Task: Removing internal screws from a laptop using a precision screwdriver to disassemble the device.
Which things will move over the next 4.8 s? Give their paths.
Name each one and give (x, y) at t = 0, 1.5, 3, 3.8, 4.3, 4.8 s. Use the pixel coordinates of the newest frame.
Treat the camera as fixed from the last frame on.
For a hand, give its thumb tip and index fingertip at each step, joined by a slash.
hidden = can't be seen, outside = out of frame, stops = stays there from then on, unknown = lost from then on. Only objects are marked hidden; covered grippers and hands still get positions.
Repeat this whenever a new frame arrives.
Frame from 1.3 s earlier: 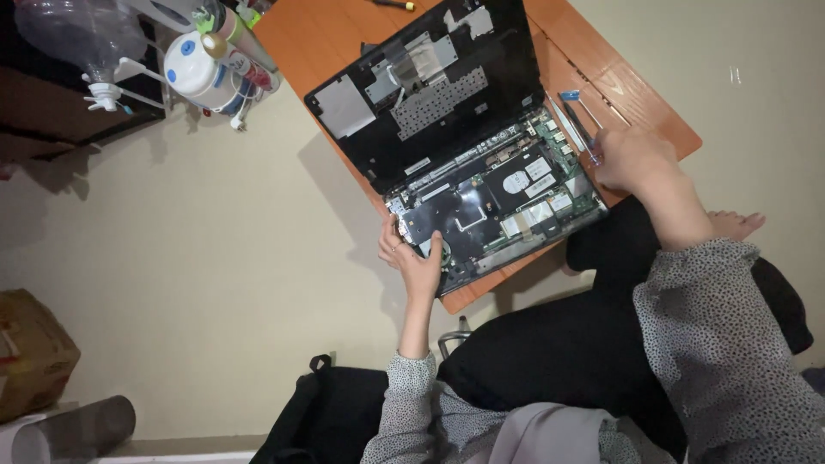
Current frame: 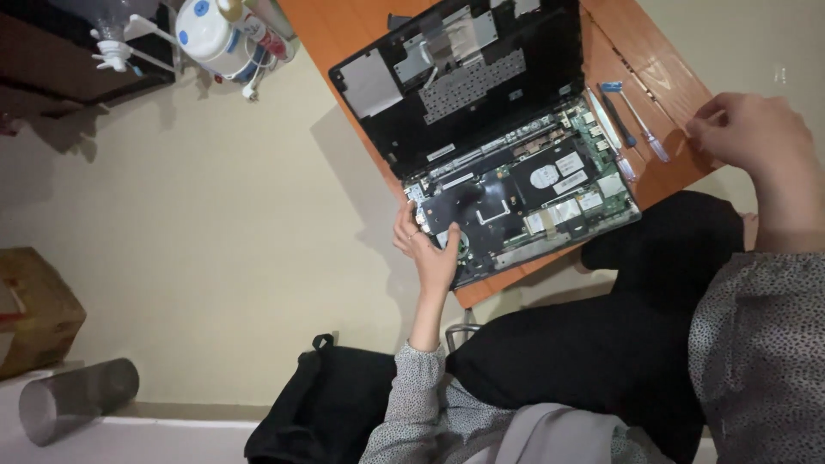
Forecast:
right hand: (700, 132)/(716, 126) (659, 140)/(672, 144) (668, 134)/(673, 134) (665, 135)/(673, 134) (665, 137)/(673, 135) (659, 137)/(672, 132)

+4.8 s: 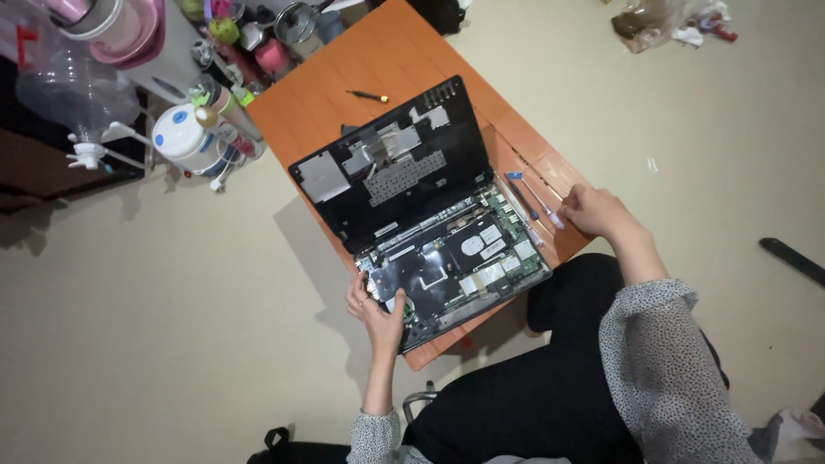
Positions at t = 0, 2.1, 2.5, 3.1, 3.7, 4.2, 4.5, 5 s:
right hand: (564, 212)/(574, 209) (547, 224)/(554, 222) (546, 232)/(548, 227) (559, 228)/(560, 221) (556, 228)/(560, 222) (561, 231)/(562, 227) (558, 219)/(559, 213) (554, 232)/(553, 211)

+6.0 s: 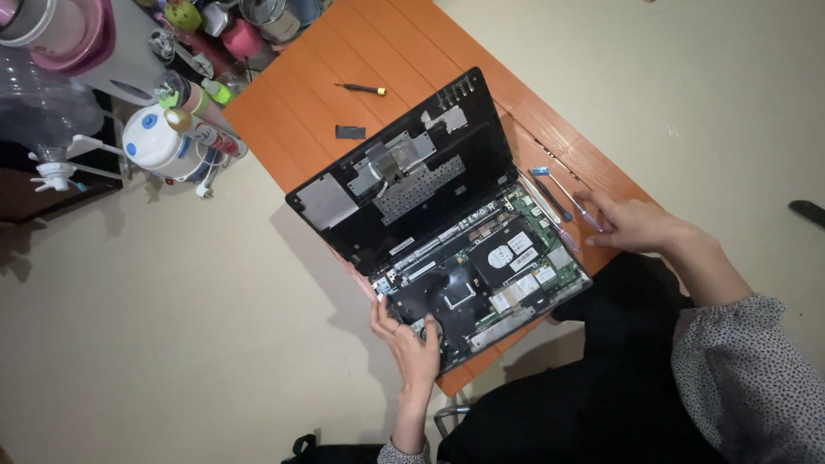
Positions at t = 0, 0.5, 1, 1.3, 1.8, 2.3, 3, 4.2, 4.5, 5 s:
left hand: (428, 318)/(385, 299) (426, 313)/(384, 299) (407, 315)/(378, 296) (401, 316)/(371, 303) (396, 311)/(370, 301) stops
right hand: (589, 241)/(581, 196) (595, 229)/(581, 197) (602, 226)/(581, 197) (596, 228)/(583, 196) (584, 229)/(580, 199) (587, 219)/(581, 202) (590, 207)/(587, 202) (598, 195)/(599, 174) (600, 198)/(597, 177) (598, 205)/(589, 173)

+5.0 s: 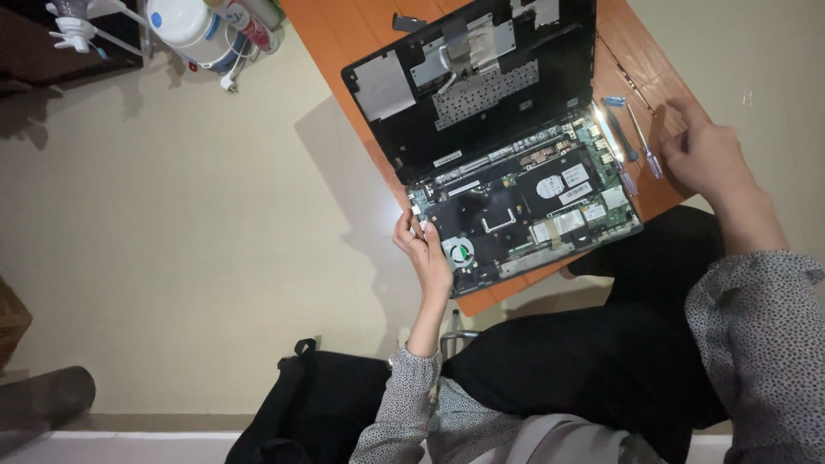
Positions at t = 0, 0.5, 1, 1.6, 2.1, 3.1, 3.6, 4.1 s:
left hand: (428, 226)/(408, 211) (427, 227)/(408, 213) (428, 230)/(407, 215) (428, 228)/(407, 214) (431, 229)/(410, 215) (464, 240)/(465, 243) (471, 239)/(469, 246) (460, 228)/(458, 247)
right hand: (675, 144)/(673, 107) (663, 139)/(657, 106) (659, 121)/(658, 112) (659, 109)/(663, 106) (659, 108)/(663, 112) (655, 110)/(662, 112) (718, 115)/(714, 114) (665, 143)/(669, 135)

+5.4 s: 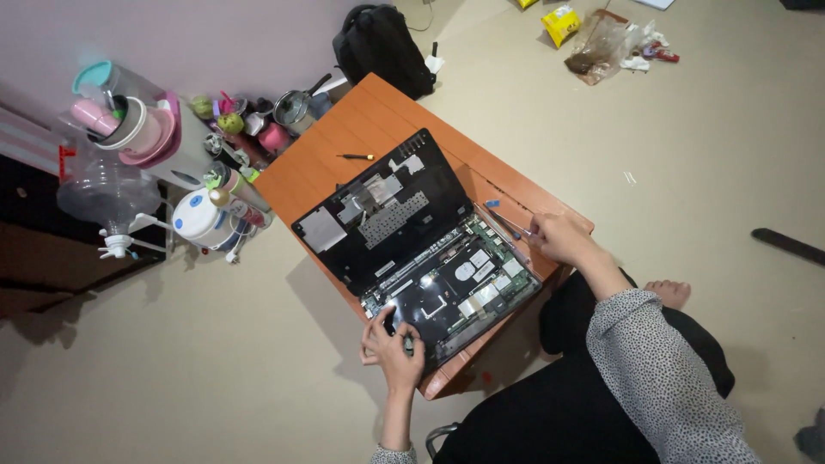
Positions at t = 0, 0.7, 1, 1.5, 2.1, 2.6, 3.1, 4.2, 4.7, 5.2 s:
right hand: (537, 240)/(537, 234) (532, 242)/(535, 234) (529, 242)/(535, 234) (530, 240)/(534, 232) (537, 243)/(541, 237) (538, 242)/(542, 237) (536, 220)/(538, 210) (545, 237)/(549, 228) stops

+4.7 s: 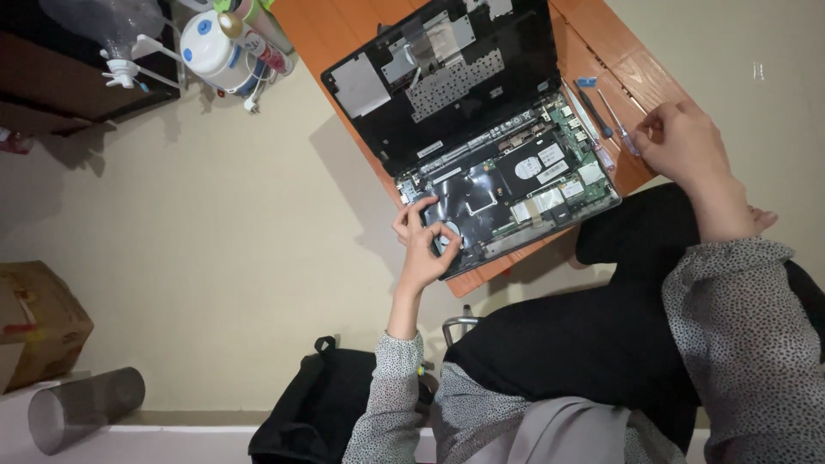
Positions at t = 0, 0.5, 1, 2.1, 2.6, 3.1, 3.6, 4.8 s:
precision screwdriver with translucent purple handle: (621, 128) (621, 128) (621, 128) (618, 126) (639, 103) (601, 123) (488, 224) (476, 233)
right hand: (641, 138)/(652, 129) (639, 140)/(651, 130) (639, 142)/(649, 133) (633, 148)/(646, 141) (662, 115)/(676, 109) (608, 116)/(618, 109) (496, 207)/(497, 203) (491, 212)/(488, 208)

